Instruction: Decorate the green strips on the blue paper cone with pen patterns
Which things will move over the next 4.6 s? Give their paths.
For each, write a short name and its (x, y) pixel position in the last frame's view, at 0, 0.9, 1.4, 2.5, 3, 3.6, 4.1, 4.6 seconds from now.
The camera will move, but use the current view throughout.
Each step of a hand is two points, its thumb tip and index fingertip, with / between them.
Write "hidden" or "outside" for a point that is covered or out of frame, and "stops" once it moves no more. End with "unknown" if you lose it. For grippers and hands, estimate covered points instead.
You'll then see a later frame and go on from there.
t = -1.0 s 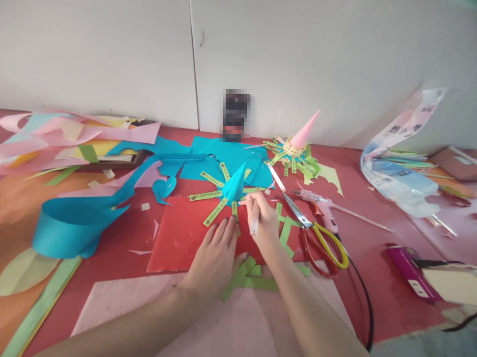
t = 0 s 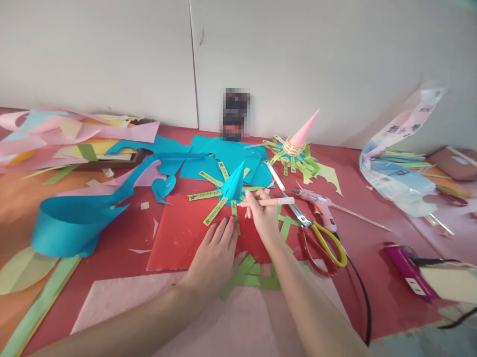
left hand: (245, 249)/(237, 226) (244, 249)/(237, 227) (244, 248)/(237, 226) (243, 249)/(242, 235) (243, 247)/(240, 231) (242, 246)/(240, 232) (242, 247)/(239, 229) (243, 249)/(242, 237)

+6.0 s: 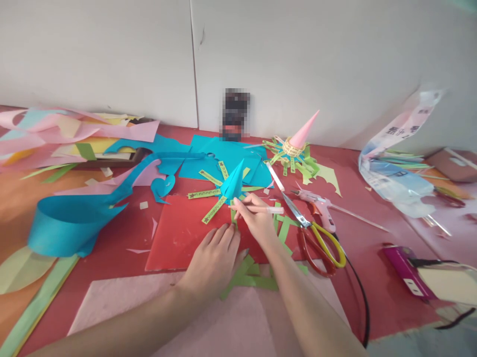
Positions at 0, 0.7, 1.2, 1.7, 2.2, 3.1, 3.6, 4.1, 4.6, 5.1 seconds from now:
right hand: (237, 200)/(241, 211) (246, 195)/(250, 208) (241, 198)/(250, 213) (242, 200)/(249, 213) (244, 198)/(250, 211) (241, 200)/(250, 213) (243, 202)/(251, 214) (246, 198)/(253, 211) (250, 198)/(250, 213) (245, 207)/(254, 222)

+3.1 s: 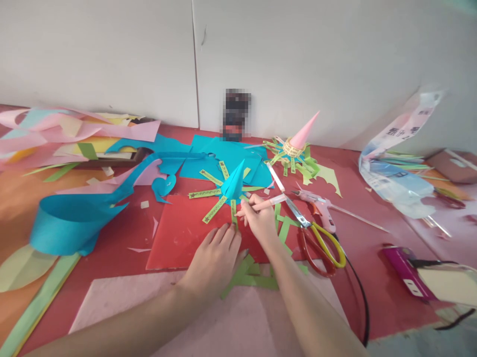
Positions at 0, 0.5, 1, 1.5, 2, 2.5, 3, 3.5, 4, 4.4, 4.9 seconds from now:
pale pink pen: (261, 206) (261, 206) (264, 205) (266, 209) (266, 215) (265, 214) (265, 215) (269, 224) (244, 222) (250, 217) (277, 220)
right hand: (242, 200)/(250, 213) (243, 202)/(251, 214) (247, 198)/(253, 211) (250, 198)/(250, 213) (246, 207)/(254, 222) (245, 207)/(253, 221) (245, 208)/(254, 222) (260, 202)/(254, 199) (235, 213)/(233, 203) (247, 208)/(247, 202) (262, 199)/(254, 197)

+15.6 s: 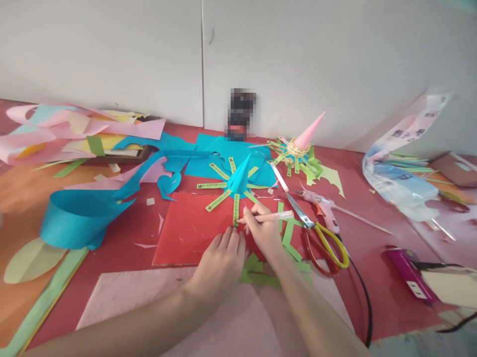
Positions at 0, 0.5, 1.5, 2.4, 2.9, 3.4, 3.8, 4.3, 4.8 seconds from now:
blue paper cone with green strips: (238, 179) (238, 179) (239, 180) (240, 178) (234, 188) (233, 192) stops
pale pink pen: (265, 217) (275, 214) (304, 211) (318, 210) (312, 210) (305, 211) (292, 214) (275, 204) (272, 203)
left hand: (237, 248)/(240, 240) (241, 248)/(241, 240) (255, 156)/(250, 159) (266, 152)/(264, 155) (246, 164)/(245, 166) (229, 188)/(230, 187) (248, 252)/(246, 229) (248, 250)/(242, 221) (245, 243)/(242, 220)
right hand: (245, 209)/(252, 223) (255, 204)/(260, 219) (285, 196)/(284, 211) (304, 195)/(305, 214) (295, 196)/(296, 214) (285, 197)/(285, 213) (269, 200)/(271, 216) (258, 199)/(256, 214) unknown

